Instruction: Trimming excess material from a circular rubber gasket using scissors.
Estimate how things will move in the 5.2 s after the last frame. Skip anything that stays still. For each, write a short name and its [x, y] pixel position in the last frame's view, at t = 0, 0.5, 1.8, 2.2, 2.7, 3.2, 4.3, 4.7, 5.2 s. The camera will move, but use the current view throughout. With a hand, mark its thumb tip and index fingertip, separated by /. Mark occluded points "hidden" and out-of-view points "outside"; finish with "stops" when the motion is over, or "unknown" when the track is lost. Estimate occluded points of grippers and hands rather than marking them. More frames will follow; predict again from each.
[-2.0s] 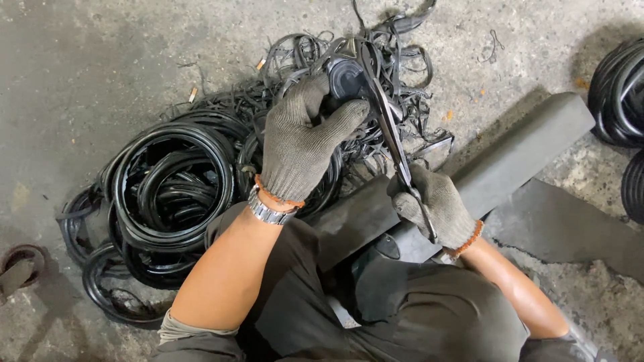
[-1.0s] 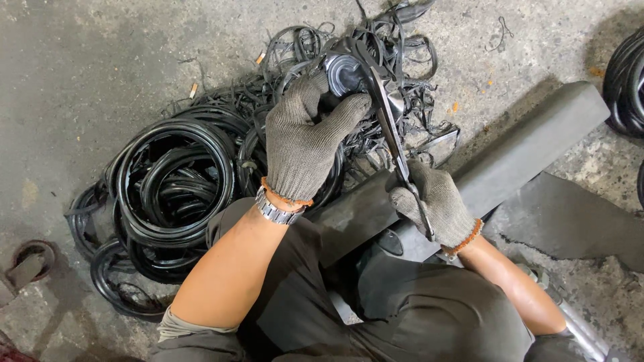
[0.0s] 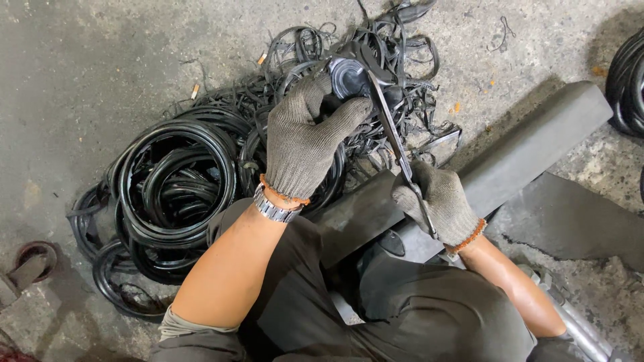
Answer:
large metal scissors: [396, 148] [403, 149] [403, 152] [401, 155] [403, 158] [405, 159] [414, 154] [405, 156] [406, 167]
small black rubber gasket piece: [351, 77] [363, 85] [364, 89] [360, 91] [358, 93] [359, 92] [360, 97] [339, 84] [359, 96]
left hand: [366, 106]/[356, 80] [376, 118]/[364, 98] [359, 99]/[346, 112] [355, 100]/[350, 101] [358, 106]/[356, 100] [358, 106]/[353, 109] [355, 109]/[352, 91] [341, 88]/[343, 83] [355, 98]/[362, 84]
right hand: [388, 192]/[405, 186] [390, 190]/[403, 189] [392, 198]/[403, 195] [392, 201]/[407, 195] [406, 205]/[409, 206] [409, 203]/[406, 206] [405, 194]/[409, 195] [414, 192]/[406, 203] [410, 213]/[405, 211]

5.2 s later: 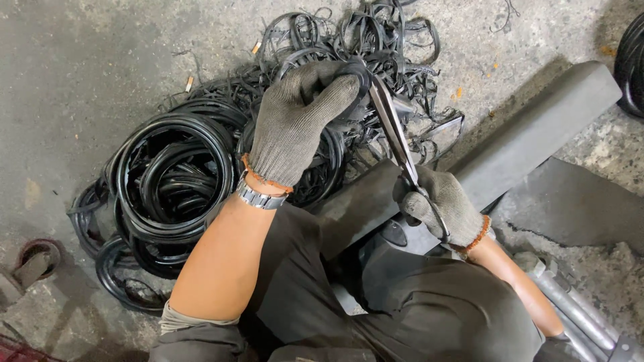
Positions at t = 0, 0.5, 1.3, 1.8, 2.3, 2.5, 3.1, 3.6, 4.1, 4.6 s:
large metal scissors: [404, 157] [407, 156] [410, 157] [408, 161] [410, 166] [411, 166] [415, 167] [415, 168] [426, 171] [437, 172]
small black rubber gasket piece: [352, 82] [363, 85] [368, 89] [363, 93] [363, 99] [365, 103] [365, 106] [362, 107] [360, 113] [363, 122]
left hand: [347, 85]/[355, 70] [358, 91]/[360, 68] [363, 97]/[367, 73] [358, 97]/[364, 80] [357, 102]/[364, 88] [359, 107]/[365, 96] [359, 108]/[356, 109] [358, 110]/[357, 105] [359, 116]/[358, 112] [363, 126]/[356, 118]
right hand: [408, 204]/[405, 201] [402, 201]/[405, 197] [413, 204]/[407, 204] [406, 204]/[410, 203] [413, 207]/[414, 206] [415, 207]/[416, 207] [414, 209]/[422, 201] [411, 208]/[424, 201] [426, 206]/[435, 198] [441, 206]/[454, 196]

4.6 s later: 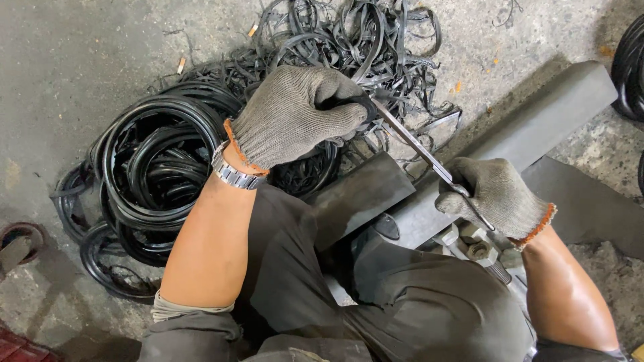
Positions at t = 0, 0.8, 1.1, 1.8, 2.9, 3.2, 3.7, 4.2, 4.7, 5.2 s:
large metal scissors: [434, 165] [446, 164] [455, 166] [442, 96] [499, 87] [433, 126] [416, 131] [413, 131] [414, 141] [411, 140]
small black rubber gasket piece: [361, 110] [367, 124] [368, 131] [386, 126] [418, 88] [400, 66] [399, 67] [395, 66] [386, 76] [381, 76]
left hand: [362, 114]/[355, 105] [369, 128]/[361, 123] [368, 136]/[353, 130] [382, 134]/[404, 77] [415, 95]/[413, 99] [391, 69]/[387, 81] [390, 71]/[388, 75] [388, 72]/[389, 76] [379, 75]/[366, 89] [380, 78]/[362, 92]
right hand: [435, 200]/[449, 191] [448, 203]/[471, 176] [461, 204]/[492, 176] [411, 141]/[420, 137] [441, 124]/[435, 124] [412, 173]/[408, 158] [396, 178]/[396, 166] [391, 180]/[396, 171] [403, 187]/[402, 180] [401, 190]/[401, 180]

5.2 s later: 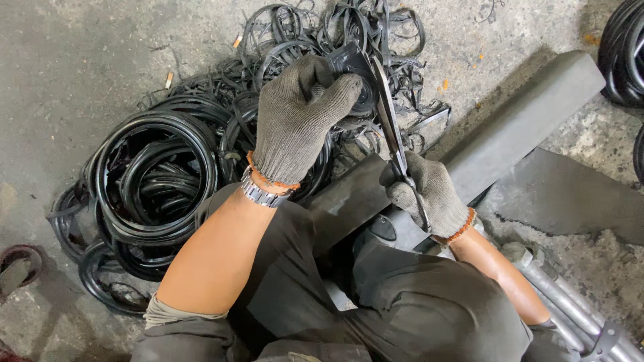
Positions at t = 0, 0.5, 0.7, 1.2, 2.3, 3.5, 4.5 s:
large metal scissors: [394, 142] [394, 142] [395, 142] [396, 142] [397, 145] [406, 158] [419, 165]
small black rubber gasket piece: [354, 81] [354, 81] [355, 80] [356, 80] [353, 82] [363, 92] [365, 103]
left hand: [353, 83]/[337, 98] [354, 84]/[338, 97] [356, 84]/[334, 97] [355, 84]/[334, 96] [350, 86]/[326, 103] [362, 98]/[327, 107] [365, 111]/[336, 109]
right hand: [386, 192]/[388, 182] [385, 192]/[391, 185] [393, 192]/[392, 186] [390, 191]/[392, 186] [380, 188]/[396, 183] [403, 199]/[407, 194] [417, 206]/[423, 195]

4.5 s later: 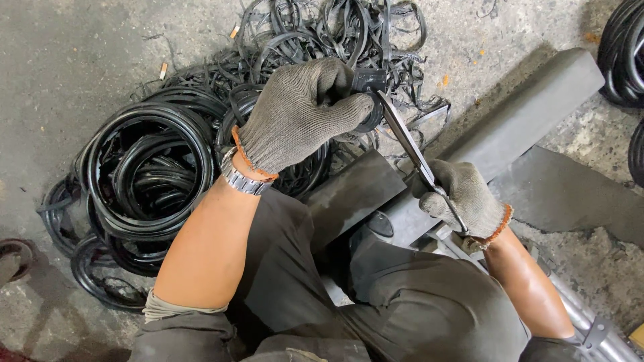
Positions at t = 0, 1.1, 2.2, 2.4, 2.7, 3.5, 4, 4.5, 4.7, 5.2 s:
large metal scissors: [420, 162] [420, 163] [432, 166] [434, 166] [439, 169] [445, 172] [442, 176] [436, 172] [463, 128] [471, 80]
small black rubber gasket piece: [367, 98] [370, 95] [372, 112] [369, 117] [364, 127] [364, 143] [369, 120] [370, 115] [389, 134] [395, 162]
left hand: [367, 106]/[337, 103] [365, 104]/[333, 99] [364, 111]/[363, 108] [361, 116]/[357, 108] [359, 126]/[349, 114] [360, 136]/[316, 132] [362, 118]/[343, 125] [359, 118]/[338, 128] [379, 136]/[362, 143] [392, 163]/[363, 160]
right hand: [418, 203]/[422, 191] [413, 199]/[423, 190] [427, 202]/[444, 192] [431, 203]/[448, 191] [445, 197]/[459, 182] [447, 206]/[472, 184] [434, 209]/[449, 194] [428, 202]/[437, 194] [425, 164]/[432, 162] [421, 138]/[417, 141]

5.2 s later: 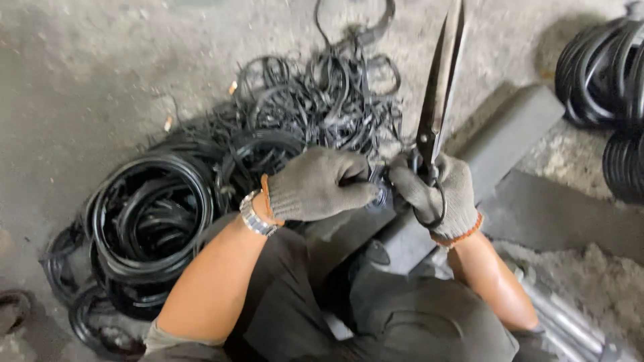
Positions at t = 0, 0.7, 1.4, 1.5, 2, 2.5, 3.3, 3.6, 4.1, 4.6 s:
large metal scissors: [435, 116] [421, 172] [401, 186] [402, 186] [403, 184] stops
small black rubber gasket piece: [377, 187] [369, 129] [360, 121] [362, 122] [364, 121] [364, 122] [369, 126] stops
left hand: [374, 189]/[350, 187] [358, 142]/[361, 133] [351, 130]/[351, 124] [353, 131]/[352, 124] [359, 131]/[357, 128] [357, 132]/[357, 126] [359, 136]/[359, 128] stops
right hand: [398, 165]/[397, 169] [396, 210]/[403, 196] [389, 228]/[399, 210] [390, 227]/[400, 208] [389, 222]/[404, 204] [391, 218]/[409, 202] [396, 217]/[418, 203] [394, 217]/[416, 201] stops

